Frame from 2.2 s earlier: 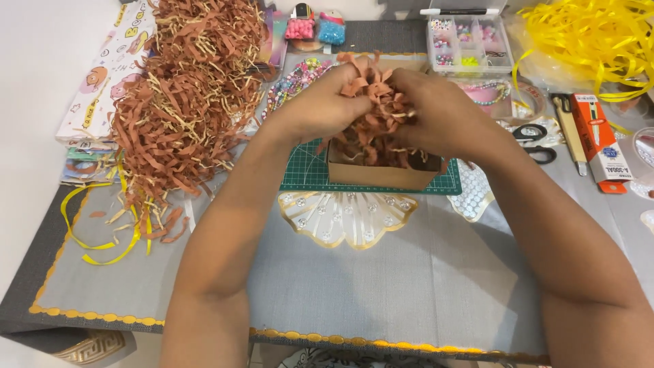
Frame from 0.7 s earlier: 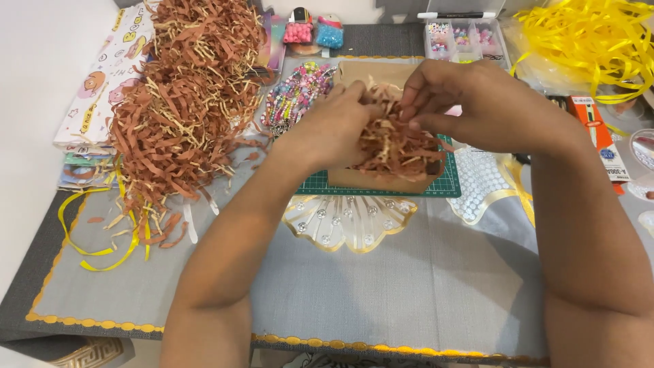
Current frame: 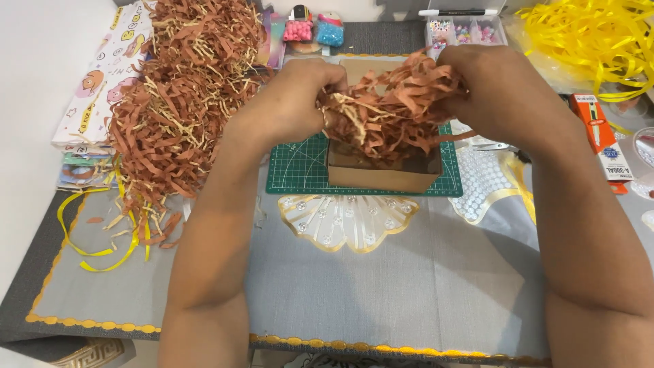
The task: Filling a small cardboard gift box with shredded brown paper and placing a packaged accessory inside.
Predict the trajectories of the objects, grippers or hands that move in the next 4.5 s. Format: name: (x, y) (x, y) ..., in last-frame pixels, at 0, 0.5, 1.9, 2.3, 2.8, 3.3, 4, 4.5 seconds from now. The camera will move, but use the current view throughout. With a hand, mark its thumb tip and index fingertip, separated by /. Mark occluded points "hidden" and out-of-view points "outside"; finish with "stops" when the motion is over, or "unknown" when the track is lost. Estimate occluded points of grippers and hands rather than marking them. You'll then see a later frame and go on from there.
clump of shredded brown paper: (390, 110) (385, 132) (404, 170) (401, 184) (401, 183) (407, 188) (400, 191) (400, 185)
small cardboard gift box: (383, 155) (383, 155) (400, 160) (400, 178) (402, 173) (406, 175) (402, 180) (401, 179)
left hand: (325, 117)/(331, 107) (328, 107)/(376, 77) (397, 223)/(410, 223) (402, 237)/(410, 225) (390, 266)/(382, 202) (376, 250)/(367, 193) (395, 261)/(372, 219) (406, 261)/(419, 236)
right hand: (449, 103)/(449, 81) (434, 147)/(406, 104) (460, 162)/(446, 161) (457, 202)/(436, 175) (457, 243)/(439, 192) (509, 189)/(488, 160) (453, 218)/(441, 206) (400, 123)/(407, 124)

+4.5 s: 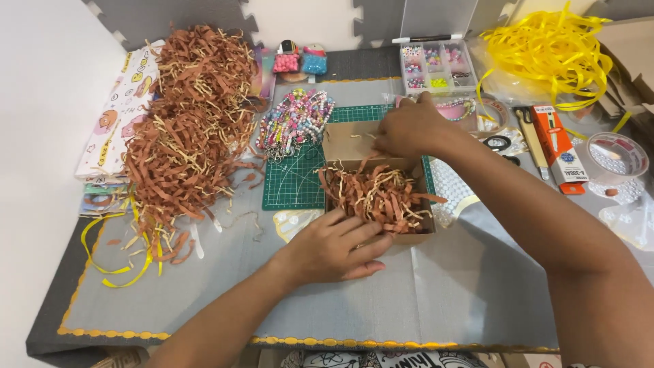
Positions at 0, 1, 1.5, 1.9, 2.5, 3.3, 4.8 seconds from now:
clump of shredded brown paper: (376, 196) (371, 154) (371, 154) (371, 154) (371, 154) (379, 165) (353, 138)
small cardboard gift box: (376, 191) (359, 151) stops
left hand: (383, 262)/(392, 239) (327, 65)/(326, 60) outside (45, 177)/(17, 188) (8, 150)/(59, 130) (373, 160)/(352, 137) (316, 120)/(324, 110)
right hand: (379, 140)/(387, 140) (375, 117)/(390, 136) (356, 71)/(356, 75) (346, 82)/(350, 79) (353, 61)/(351, 66) (375, 150)/(383, 134) (402, 104)/(405, 108)

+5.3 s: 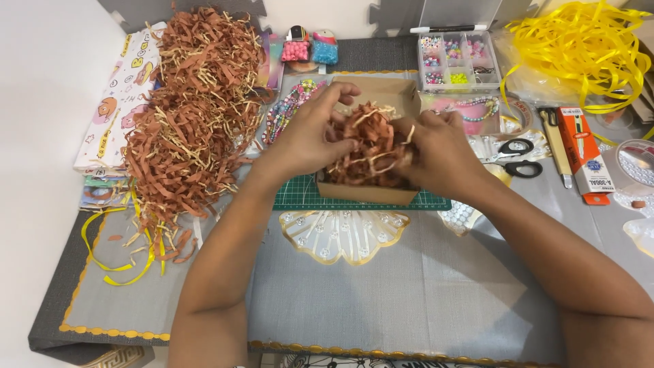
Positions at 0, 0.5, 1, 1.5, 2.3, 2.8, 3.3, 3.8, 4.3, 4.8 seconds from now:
clump of shredded brown paper: (368, 146) (374, 149) (375, 135) (380, 146) (382, 139) (372, 135) (365, 129) (360, 149) stops
left hand: (355, 150)/(359, 97) (344, 154)/(346, 137) (322, 140)/(330, 134) (358, 139)/(371, 124) (390, 135)/(375, 101) (348, 111)/(355, 105) (307, 93)/(320, 82) (316, 131)/(346, 118) (312, 141)/(316, 140) (327, 123)/(332, 113)
right hand: (392, 167)/(395, 130) (399, 147)/(392, 127) (424, 115)/(425, 94) (386, 141)/(395, 127) (402, 126)/(406, 114) (425, 132)/(411, 111) (423, 116)/(421, 109) (371, 158)/(401, 167) (396, 179)/(411, 176) (391, 176)/(395, 150)

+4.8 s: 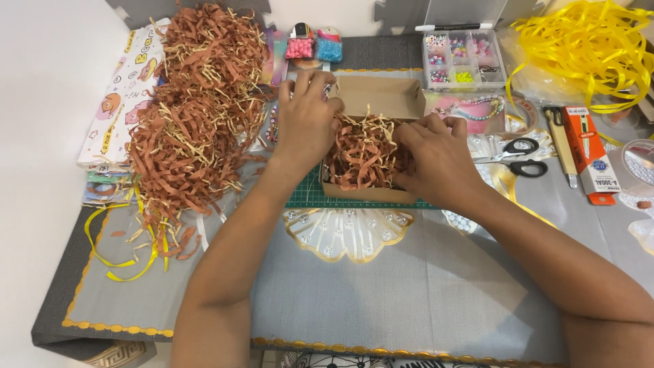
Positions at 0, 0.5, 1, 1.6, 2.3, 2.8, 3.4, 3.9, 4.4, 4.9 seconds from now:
clump of shredded brown paper: (366, 152) (380, 156) (384, 159) (384, 140) (377, 126) (368, 153) (374, 151) (380, 139) (370, 153) (381, 156)
left hand: (332, 122)/(336, 111) (373, 156)/(384, 107) (364, 177)/(377, 143) (361, 130)/(371, 113) (312, 131)/(308, 109) (336, 143)/(343, 124) (351, 139)/(351, 131) (374, 182)/(377, 88) (334, 133)/(337, 91) (357, 161)/(365, 151)
right hand: (395, 175)/(400, 149) (396, 158)/(404, 163) (387, 182)/(411, 191) (393, 165)/(404, 122) (430, 118)/(432, 100) (402, 188)/(380, 131) (399, 136)/(400, 125) (407, 127)/(417, 113) (410, 211)/(413, 174) (401, 174)/(395, 167)

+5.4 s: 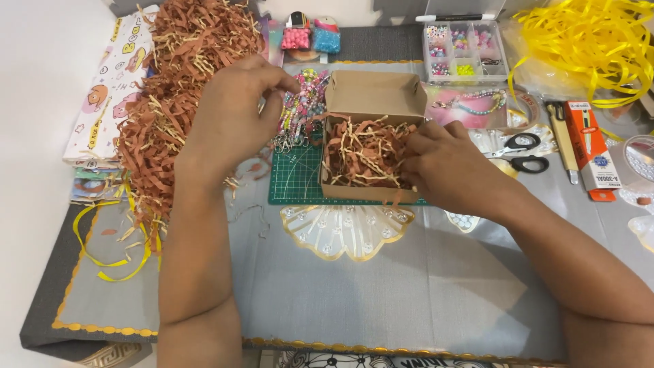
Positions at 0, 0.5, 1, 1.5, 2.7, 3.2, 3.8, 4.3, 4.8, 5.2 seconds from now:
clump of shredded brown paper: (368, 151) (368, 151) (371, 161) (378, 154) (388, 148) (378, 142) (387, 155) stops
beaded phone strap in pink packet: (466, 106) (466, 106) (466, 106) (466, 106) (466, 106) (466, 106) (466, 106) (466, 106) (463, 106) (487, 87)
left hand: (274, 95)/(298, 91) (318, 123)/(325, 114) (367, 146)/(369, 121) (354, 173)/(342, 169) (405, 181)/(397, 173) (397, 183)/(399, 184) (368, 143)/(374, 141) (379, 141)/(376, 136) (353, 116)/(350, 103) (352, 115)/(348, 103)
right hand: (413, 175)/(410, 182) (401, 170)/(407, 164) (377, 165)/(374, 136) (412, 147)/(408, 146) (402, 170)/(406, 158) (416, 166)/(412, 170) (403, 169)/(423, 178) (482, 90)/(488, 89) (475, 117)/(501, 82) (510, 74)/(524, 77)

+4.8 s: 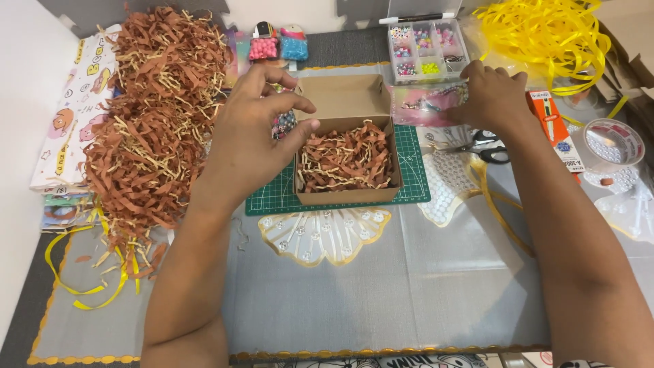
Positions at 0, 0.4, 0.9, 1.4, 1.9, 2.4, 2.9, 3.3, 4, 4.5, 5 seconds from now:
beaded phone strap in pink packet: (429, 104) (448, 84) (389, 72) (327, 112) (356, 189) (354, 221) (356, 248) (359, 251) (353, 259) (315, 172) (343, 144)
left hand: (314, 124)/(309, 111) (313, 123)/(308, 111) (331, 103)/(305, 68) (289, 86)/(290, 81) (347, 120)/(345, 119) (328, 195)/(330, 188) (340, 213)/(344, 202) (334, 209)/(342, 200) (345, 232)/(345, 235) (266, 162)/(275, 168) (318, 154)/(306, 140)
right hand: (443, 114)/(464, 78) (470, 71)/(483, 72) (418, 74)/(415, 63) (367, 137)/(373, 120) (369, 201)/(359, 199) (368, 239)/(358, 227) (389, 218)/(372, 212) (392, 207)/(380, 202) (389, 221)/(377, 224) (381, 235)/(388, 179) (414, 148)/(407, 137)

